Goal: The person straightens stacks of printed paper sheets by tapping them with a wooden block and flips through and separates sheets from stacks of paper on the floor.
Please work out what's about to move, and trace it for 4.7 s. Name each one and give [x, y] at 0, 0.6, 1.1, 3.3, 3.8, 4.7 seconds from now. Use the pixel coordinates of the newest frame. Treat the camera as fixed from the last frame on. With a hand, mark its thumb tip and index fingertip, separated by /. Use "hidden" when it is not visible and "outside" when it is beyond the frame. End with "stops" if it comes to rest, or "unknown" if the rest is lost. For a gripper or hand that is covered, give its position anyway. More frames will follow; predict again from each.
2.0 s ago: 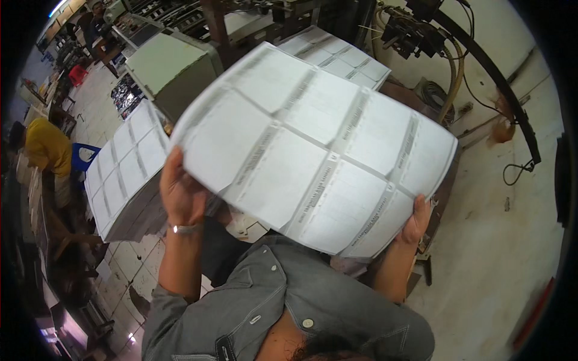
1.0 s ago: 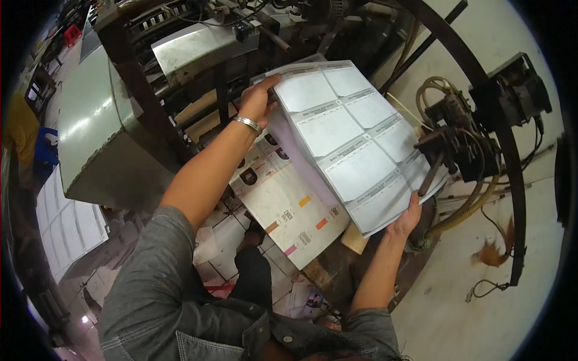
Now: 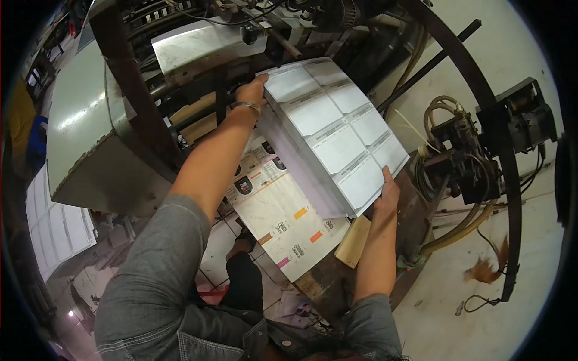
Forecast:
flat wooden block: [353, 241] [353, 241] [353, 241] [353, 241] [371, 232] [409, 212]
left hand: [265, 73]/[262, 78] [261, 77]/[254, 84] [268, 84]/[261, 88] [302, 120]/[299, 116] [310, 106]/[311, 108] [323, 111]/[317, 109]
right hand: [384, 164]/[377, 163] [378, 166]/[371, 168] [383, 166]/[377, 167] [400, 168]/[390, 171] [365, 248]/[383, 236] [406, 209]/[405, 202]

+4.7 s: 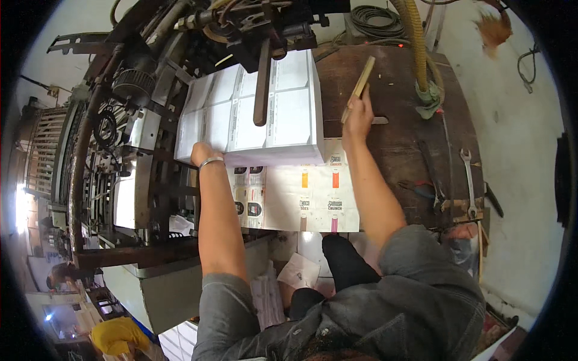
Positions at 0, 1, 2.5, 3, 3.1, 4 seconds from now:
flat wooden block: [359, 88] [370, 206] hidden hidden hidden hidden
bundle of white printed sheets: [179, 343] [179, 343] [179, 343] [192, 346] [192, 346] [194, 339]
left hand: [202, 141]/[204, 140] [199, 253]/[202, 236] outside outside outside outside
right hand: [340, 99]/[342, 90] [351, 234]/[363, 204] outside outside outside outside

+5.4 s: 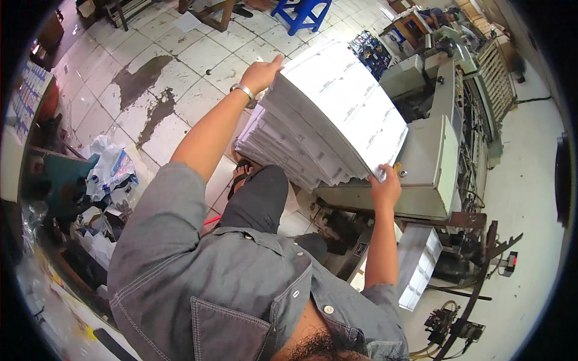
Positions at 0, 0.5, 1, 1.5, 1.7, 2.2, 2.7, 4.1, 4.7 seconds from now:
bundle of white printed sheets: [348, 104] [351, 103] [343, 96] [353, 90] [386, 77] [410, 55] [374, 83] [399, 42] [388, 63]
left hand: [280, 55]/[280, 68] [293, 48]/[296, 63] [304, 71]/[295, 56] [306, 60]/[293, 45] [298, 53]/[289, 48] [302, 83]/[288, 43] [315, 36]/[312, 33] outside/[350, 6] [358, 26]/[347, 23]
right hand: [372, 176]/[383, 166] [372, 176]/[382, 166] [338, 69]/[326, 37] [352, 43]/[345, 36] [419, 39]/[415, 34] unknown

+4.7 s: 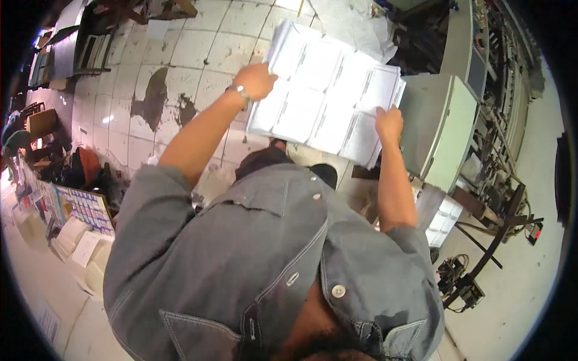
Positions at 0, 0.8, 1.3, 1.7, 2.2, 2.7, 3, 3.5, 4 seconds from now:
bundle of white printed sheets: [327, 94] [346, 71] [326, 101] [325, 96] [326, 92] [317, 101] [323, 110] [337, 92] [336, 98]
left hand: [272, 76]/[262, 70] [230, 82]/[230, 66] [230, 84]/[237, 33] [240, 66]/[239, 40] [229, 68]/[227, 42] [228, 78]/[230, 31] [234, 75]/[227, 26] [250, 61]/[245, 52] [238, 71]/[243, 34]
right hand: [380, 106]/[393, 107] [421, 154]/[422, 149] [411, 164]/[433, 131] [412, 147]/[422, 139] [409, 153]/[420, 143] [411, 165]/[428, 143] [404, 163]/[424, 142] [414, 150]/[427, 143] [406, 156]/[424, 140]

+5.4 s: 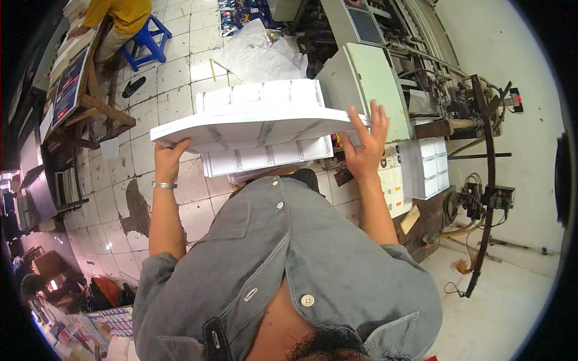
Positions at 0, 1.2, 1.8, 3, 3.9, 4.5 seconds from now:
bundle of white printed sheets: [262, 129] [249, 148] [252, 143] [251, 148] [244, 133] [244, 131]
left hand: [187, 139]/[181, 129] [177, 167]/[171, 155] [176, 164]/[175, 154] [171, 165]/[168, 153] [176, 134]/[178, 133] [184, 133]/[186, 134]
right hand: [351, 129]/[376, 104] [327, 144]/[332, 135] [326, 142]/[331, 133] [327, 147]/[329, 143] [307, 118]/[307, 112] [297, 117]/[297, 112]

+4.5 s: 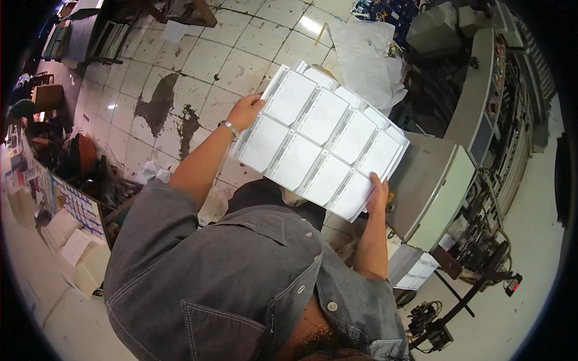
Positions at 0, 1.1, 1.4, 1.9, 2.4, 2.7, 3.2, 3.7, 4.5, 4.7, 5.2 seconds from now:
bundle of white printed sheets: [321, 147] [306, 144] [292, 154] [311, 226] [348, 318] [361, 323] [402, 299] [420, 278] [422, 268] stops
left hand: [263, 100]/[263, 100] [210, 153]/[233, 155] [226, 162]/[233, 159] [235, 219]/[239, 203] [325, 306]/[336, 302] [374, 307]/[377, 305] [421, 274]/[421, 273] [437, 251]/[437, 251] [438, 241]/[437, 240] [438, 242]/[437, 240] [435, 247]/[434, 242]
right hand: [373, 173]/[375, 166] [353, 177]/[357, 171] [350, 180]/[353, 175] [347, 244]/[349, 235] [345, 329]/[351, 325] [346, 336]/[352, 332] [387, 317]/[390, 314] [410, 297]/[410, 293] [411, 286]/[410, 283] stops

